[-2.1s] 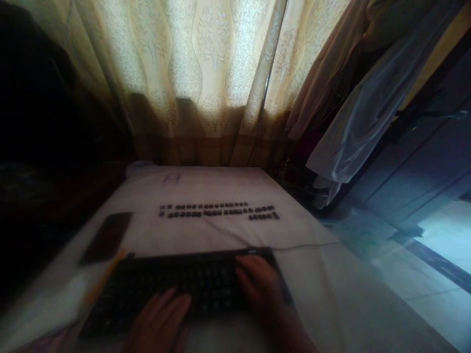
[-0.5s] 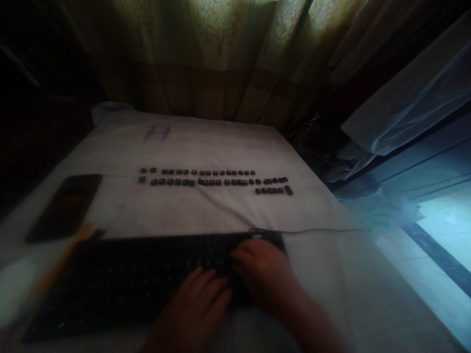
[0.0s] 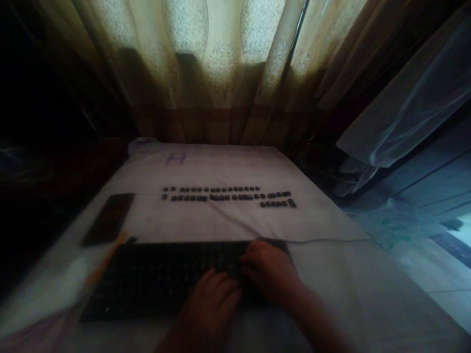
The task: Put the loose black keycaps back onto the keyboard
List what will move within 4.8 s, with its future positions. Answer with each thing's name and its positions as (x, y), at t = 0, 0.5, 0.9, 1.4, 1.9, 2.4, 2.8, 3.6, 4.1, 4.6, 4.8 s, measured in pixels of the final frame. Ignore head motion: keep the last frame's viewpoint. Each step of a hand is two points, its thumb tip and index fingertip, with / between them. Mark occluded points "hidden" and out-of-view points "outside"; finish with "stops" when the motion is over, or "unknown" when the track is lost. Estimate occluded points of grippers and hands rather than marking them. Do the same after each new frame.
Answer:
left hand: (231, 302)/(242, 293) (226, 312)/(242, 302) (241, 297)/(246, 273) (241, 295)/(244, 270) (242, 294)/(244, 269) (242, 295)/(245, 270) (241, 294)/(245, 271) (242, 295)/(245, 271) (242, 295)/(244, 273) (244, 297)/(243, 300) (241, 298)/(244, 301)
right hand: (248, 264)/(242, 270) (248, 266)/(240, 268) (247, 265)/(239, 268) (250, 259)/(245, 263) (248, 260)/(243, 260) (248, 261)/(242, 261) (248, 262)/(242, 262) (250, 260)/(244, 262) (251, 271)/(243, 263) stops

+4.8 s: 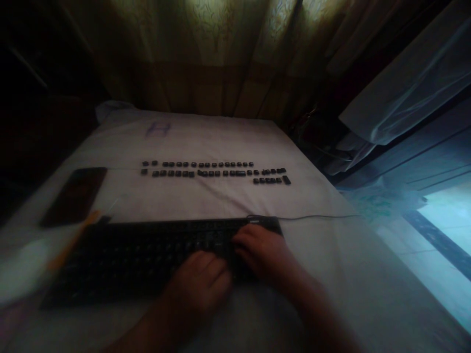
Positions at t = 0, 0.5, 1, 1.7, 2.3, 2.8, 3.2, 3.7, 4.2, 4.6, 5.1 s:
left hand: (228, 278)/(231, 279) (228, 279)/(231, 279) (228, 278)/(231, 278) (230, 274)/(229, 251) (228, 273)/(229, 248) (227, 272)/(229, 249) (229, 272)/(229, 250) (224, 280)/(228, 255) (219, 270)/(224, 250) (225, 281)/(224, 250) (221, 275)/(222, 247)
right hand: (241, 248)/(231, 244) (241, 248)/(232, 245) (236, 243)/(230, 239) (234, 244)/(227, 239) (239, 243)/(231, 242) (238, 244)/(231, 246) (240, 242)/(231, 243) (279, 208)/(272, 204) (277, 210)/(271, 206) (271, 208)/(265, 206) (256, 205)/(252, 208)

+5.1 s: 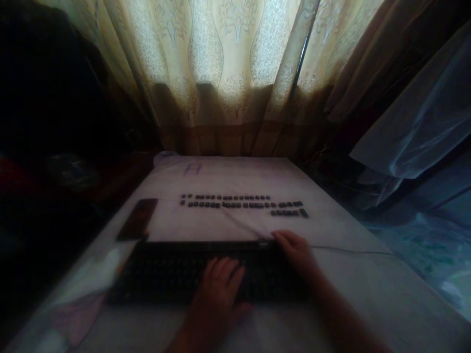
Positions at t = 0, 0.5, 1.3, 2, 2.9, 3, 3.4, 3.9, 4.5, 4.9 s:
black keyboard: (210, 272) (210, 272) (206, 266) (208, 271) (200, 285) stops
small black keycap: (273, 213) (273, 213) (273, 213) (274, 210) (272, 254) (265, 260) (261, 264) stops
left hand: (244, 300)/(244, 270) (255, 298)/(249, 267) (217, 258)/(209, 242) (210, 249)/(207, 247) (250, 311)/(253, 276) (252, 314)/(256, 282) (257, 309)/(258, 279) (261, 308)/(261, 274) (257, 304)/(261, 276) (258, 305)/(261, 277)
right hand: (274, 233)/(271, 236) (279, 233)/(277, 235) (298, 247)/(292, 246) (276, 211)/(273, 208) (275, 259)/(269, 258) (271, 264)/(265, 266) (267, 269)/(260, 269) (269, 273)/(258, 265) stops

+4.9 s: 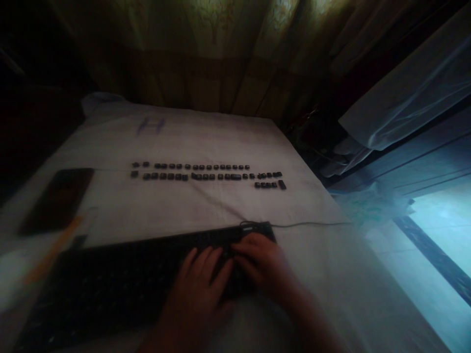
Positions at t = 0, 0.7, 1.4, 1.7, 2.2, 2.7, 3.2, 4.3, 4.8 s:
small black keycap: (257, 185) (257, 185) (257, 185) (257, 185) (257, 185) (257, 185) (257, 184) (241, 248) (241, 247)
left hand: (226, 290)/(231, 262) (227, 289)/(231, 261) (228, 288)/(231, 260) (229, 288)/(232, 259) (227, 287)/(232, 259) (224, 287)/(230, 259) (227, 288)/(231, 258) (228, 288)/(234, 260) (238, 290)/(242, 259)
right hand: (239, 255)/(230, 248) (238, 254)/(228, 250) (247, 250)/(236, 248) (259, 237)/(250, 235) (271, 208)/(263, 206) (260, 187)/(255, 185) (258, 186)/(256, 185) (247, 253)/(239, 246) (246, 255)/(239, 248)

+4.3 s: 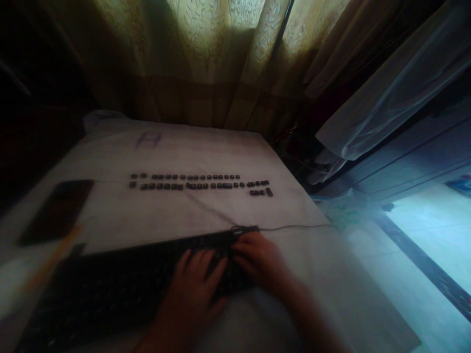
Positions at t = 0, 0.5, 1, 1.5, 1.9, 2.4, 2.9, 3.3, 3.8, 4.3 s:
left hand: (221, 289)/(226, 262) (230, 291)/(233, 260) (228, 290)/(231, 260) stops
right hand: (238, 256)/(231, 249) (237, 257)/(231, 251) (238, 255)/(230, 247) (238, 249)/(230, 250) (239, 253)/(229, 252) (237, 248)/(233, 253) (237, 251)/(231, 253) (239, 252)/(229, 252) (238, 252)/(228, 253) (248, 242)/(242, 241)

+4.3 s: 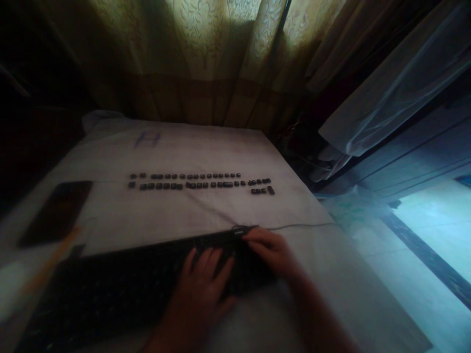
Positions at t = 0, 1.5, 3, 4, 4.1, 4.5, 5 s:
small black keycap: (254, 192) (254, 192) (256, 194) (245, 245) (243, 246) (242, 244) (243, 248)
left hand: (228, 288)/(232, 261) (226, 285)/(232, 260) (228, 286)/(232, 261) (233, 289)/(234, 259) (234, 289)/(234, 259) (234, 284)/(239, 259) (238, 284)/(240, 258)
right hand: (249, 242)/(243, 240) (253, 195)/(251, 193) (255, 196)/(252, 194) (247, 250)/(240, 243) (245, 252)/(239, 246) stops

